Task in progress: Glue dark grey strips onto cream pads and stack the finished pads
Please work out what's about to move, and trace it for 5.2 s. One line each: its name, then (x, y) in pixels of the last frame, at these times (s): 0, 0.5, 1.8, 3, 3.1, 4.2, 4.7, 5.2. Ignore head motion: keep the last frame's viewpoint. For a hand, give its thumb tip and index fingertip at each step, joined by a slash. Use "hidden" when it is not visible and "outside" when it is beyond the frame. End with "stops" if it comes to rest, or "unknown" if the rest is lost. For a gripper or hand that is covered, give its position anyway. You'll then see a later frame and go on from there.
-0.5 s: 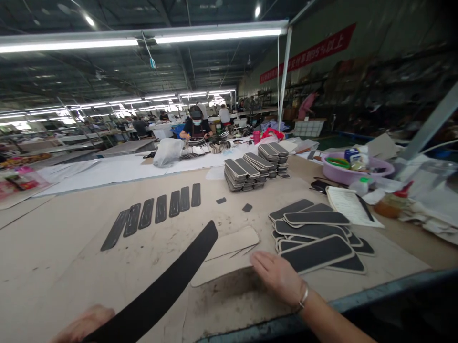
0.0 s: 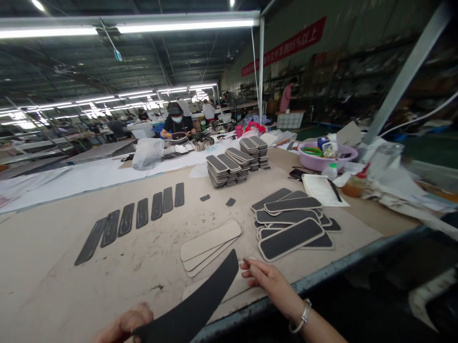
dark grey strip: hidden (221, 299) (225, 285) (224, 284) (225, 283) (219, 287) (221, 288) (224, 284)
right hand: (252, 267)/(242, 262) (262, 277)/(260, 274) (257, 268)/(264, 269) (258, 267)/(261, 270) (258, 268)/(261, 270) (240, 298)/(238, 265) (245, 297)/(244, 265) (245, 295)/(239, 271)

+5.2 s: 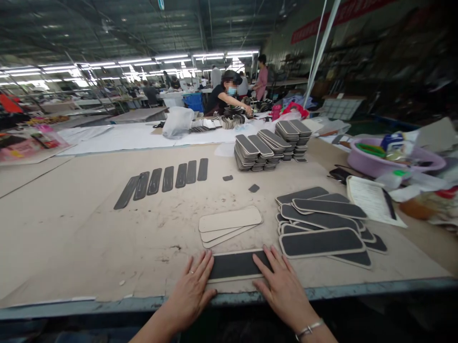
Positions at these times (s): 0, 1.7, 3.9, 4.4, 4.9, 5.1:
dark grey strip: (238, 264) (289, 313) (329, 257) (326, 254) (323, 252) (322, 252)
cream pad: (238, 265) (288, 314) (329, 257) (326, 255) (323, 253) (322, 253)
cream pad: (230, 219) (230, 219) (236, 268) (235, 261) stops
left hand: (213, 289)/(215, 260) (259, 266)/(253, 276) (217, 260)/(218, 256) (207, 191)/(205, 193) (208, 182)/(206, 179) (210, 176)/(208, 177)
right hand: (257, 281)/(254, 257) (327, 323)/(319, 316) (316, 270)/(312, 252) unknown

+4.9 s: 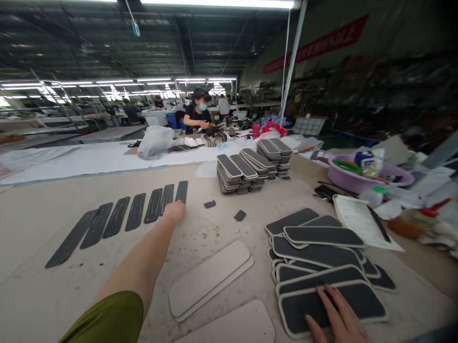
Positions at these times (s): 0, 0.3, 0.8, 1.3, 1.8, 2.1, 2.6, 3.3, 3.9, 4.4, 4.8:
cream pad: (225, 330) (225, 330) (225, 330) (225, 330) outside outside outside outside outside stops
dark grey strip: (181, 193) (183, 194) (187, 322) outside outside outside outside outside stops
left hand: (186, 213)/(184, 208) (188, 206)/(185, 207) outside outside outside outside outside outside outside outside outside
right hand: (311, 321)/(320, 289) (312, 321)/(325, 289) (307, 326)/(305, 292) outside (269, 323)/(272, 323) (267, 325)/(271, 326) (266, 326)/(272, 325) (265, 330)/(272, 325) (267, 324)/(269, 327) (268, 323)/(269, 330) (268, 322)/(269, 331)

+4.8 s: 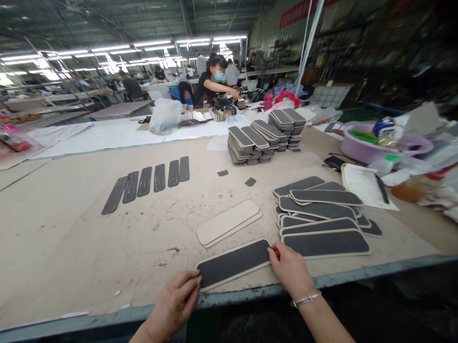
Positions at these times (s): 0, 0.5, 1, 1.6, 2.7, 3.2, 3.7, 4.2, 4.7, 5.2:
cream pad: (234, 264) (223, 267) (223, 263) (228, 260) (231, 259) (232, 259) (231, 258) (229, 260) (229, 260) (236, 258)
dark grey strip: (234, 263) (224, 266) (224, 262) (229, 260) (231, 258) (232, 258) (231, 258) (230, 259) (229, 260) (236, 258)
left hand: (196, 288)/(204, 281) (195, 280)/(199, 275) (200, 258)/(203, 251) (216, 253)/(220, 256) (222, 280)/(228, 273) (221, 280)/(228, 272) (213, 272)/(219, 261) (211, 257)/(216, 254) stops
right hand: (272, 249)/(273, 254) (246, 254)/(241, 244) (238, 252)/(234, 247) (238, 250)/(234, 249) (238, 273)/(234, 267) (239, 273)/(234, 265) (243, 268)/(236, 258) (238, 252)/(233, 244) (238, 250)/(234, 245) (211, 296)/(215, 255)

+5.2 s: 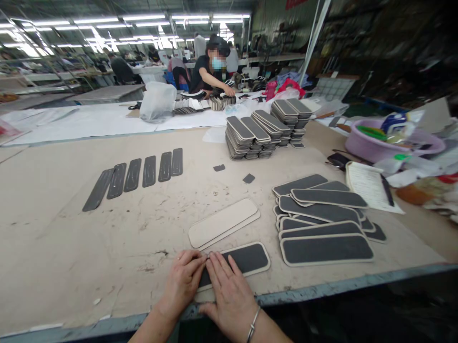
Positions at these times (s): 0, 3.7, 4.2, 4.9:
cream pad: (230, 265) (331, 223) (325, 225) (325, 225)
dark grey strip: (230, 264) (331, 222) (325, 224) (325, 224)
cream pad: (223, 222) (223, 222) (223, 222) (226, 213)
left hand: (204, 263)/(209, 259) (303, 236)/(310, 221) (282, 229)/(272, 202) (223, 232)/(220, 208)
right hand: (202, 307)/(208, 261) (334, 242)/(340, 226) (329, 235)/(341, 217) (312, 254)/(317, 234)

